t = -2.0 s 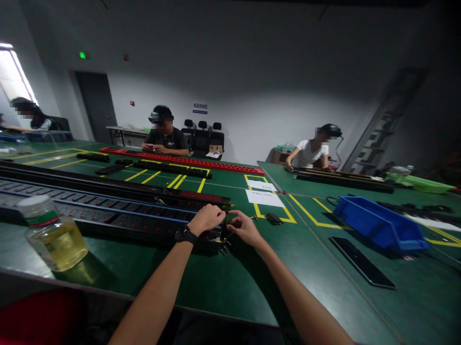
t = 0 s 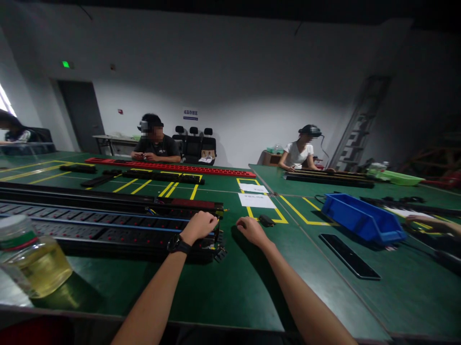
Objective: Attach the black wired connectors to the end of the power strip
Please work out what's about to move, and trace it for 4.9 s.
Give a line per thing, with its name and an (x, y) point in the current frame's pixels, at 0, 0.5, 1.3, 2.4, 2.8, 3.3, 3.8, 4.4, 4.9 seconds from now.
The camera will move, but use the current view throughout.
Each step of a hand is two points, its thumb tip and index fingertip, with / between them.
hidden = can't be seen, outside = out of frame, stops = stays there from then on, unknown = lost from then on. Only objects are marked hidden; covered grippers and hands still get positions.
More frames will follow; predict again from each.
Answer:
black wired connector: (264, 221) (264, 221) (264, 221) (264, 221) (264, 221) (264, 221) (264, 221) (269, 220) (270, 213)
right hand: (239, 226)/(237, 225) (231, 213)/(228, 213) (230, 212)/(227, 212) (231, 210)/(229, 211) (232, 210)/(230, 211) (233, 210)/(230, 209) (274, 215)/(272, 218) (270, 217)/(273, 223) (267, 219)/(271, 212)

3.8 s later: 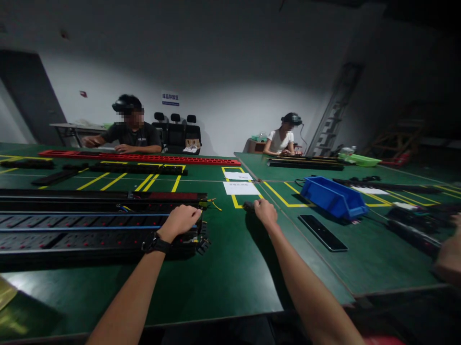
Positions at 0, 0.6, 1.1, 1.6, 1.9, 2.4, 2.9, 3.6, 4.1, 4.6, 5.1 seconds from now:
black wired connector: (249, 207) (252, 207) (252, 200) (239, 203) (231, 204) (230, 205) (217, 200) (214, 201) stops

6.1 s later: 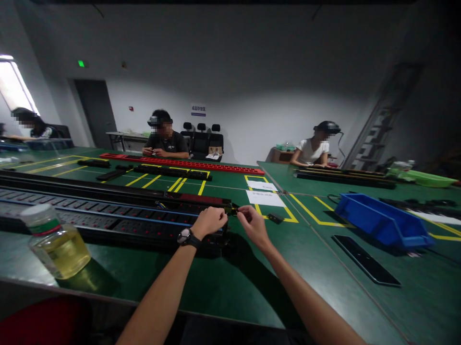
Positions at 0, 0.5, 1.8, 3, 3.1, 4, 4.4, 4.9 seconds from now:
left hand: (225, 215)/(223, 219) (221, 220)/(226, 218) (218, 209)/(217, 208) (221, 211)/(222, 210) (221, 211)/(222, 210) (225, 212)/(224, 212) stops
right hand: (240, 213)/(239, 212) (228, 219)/(224, 217) (236, 220)/(232, 213) (231, 216)/(228, 213) (232, 218)/(227, 214) (233, 222)/(225, 212) (235, 222)/(225, 209) (275, 209)/(271, 205)

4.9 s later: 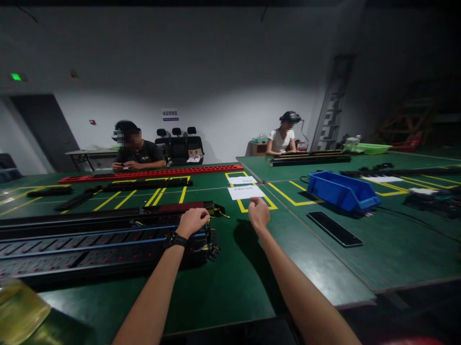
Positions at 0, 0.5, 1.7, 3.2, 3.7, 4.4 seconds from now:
black wired connector: (256, 210) (255, 209) (216, 222) stops
right hand: (254, 204)/(250, 199) (260, 206)/(263, 208) (219, 226)/(213, 216) (217, 226)/(210, 213) stops

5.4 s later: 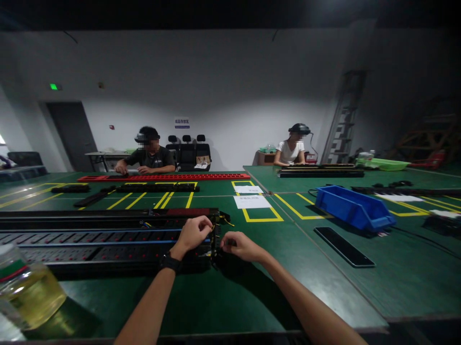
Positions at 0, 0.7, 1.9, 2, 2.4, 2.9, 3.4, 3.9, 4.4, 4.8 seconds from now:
black wired connector: (217, 232) (217, 232) (217, 232) (217, 232) (217, 232) (217, 232) (217, 232) (217, 235) (223, 235) (246, 225)
black wired connector: (223, 249) (244, 240) stops
left hand: (209, 227)/(211, 229) (207, 232)/(207, 238) stops
right hand: (226, 250)/(221, 251) (252, 233)/(249, 236) (220, 255)/(211, 257) (219, 254)/(210, 256) (216, 256)/(207, 255) (216, 250)/(209, 248) (263, 228)/(263, 231) (220, 241)/(218, 225) (227, 237)/(223, 233) (250, 221)/(248, 217)

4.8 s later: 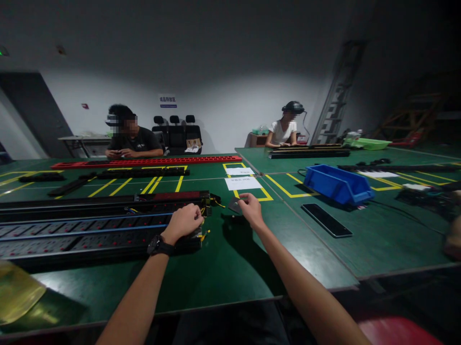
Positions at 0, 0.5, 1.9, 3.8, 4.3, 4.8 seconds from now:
black wired connector: (236, 206) (239, 209) (219, 216) hidden hidden hidden
left hand: (200, 217)/(198, 218) (200, 215)/(202, 215) (213, 210)/(215, 210) (197, 209)/(196, 213) (197, 211)/(195, 215) unknown
right hand: (240, 202)/(238, 197) (243, 205)/(240, 204) (215, 218)/(214, 216) (213, 343)/outside unknown

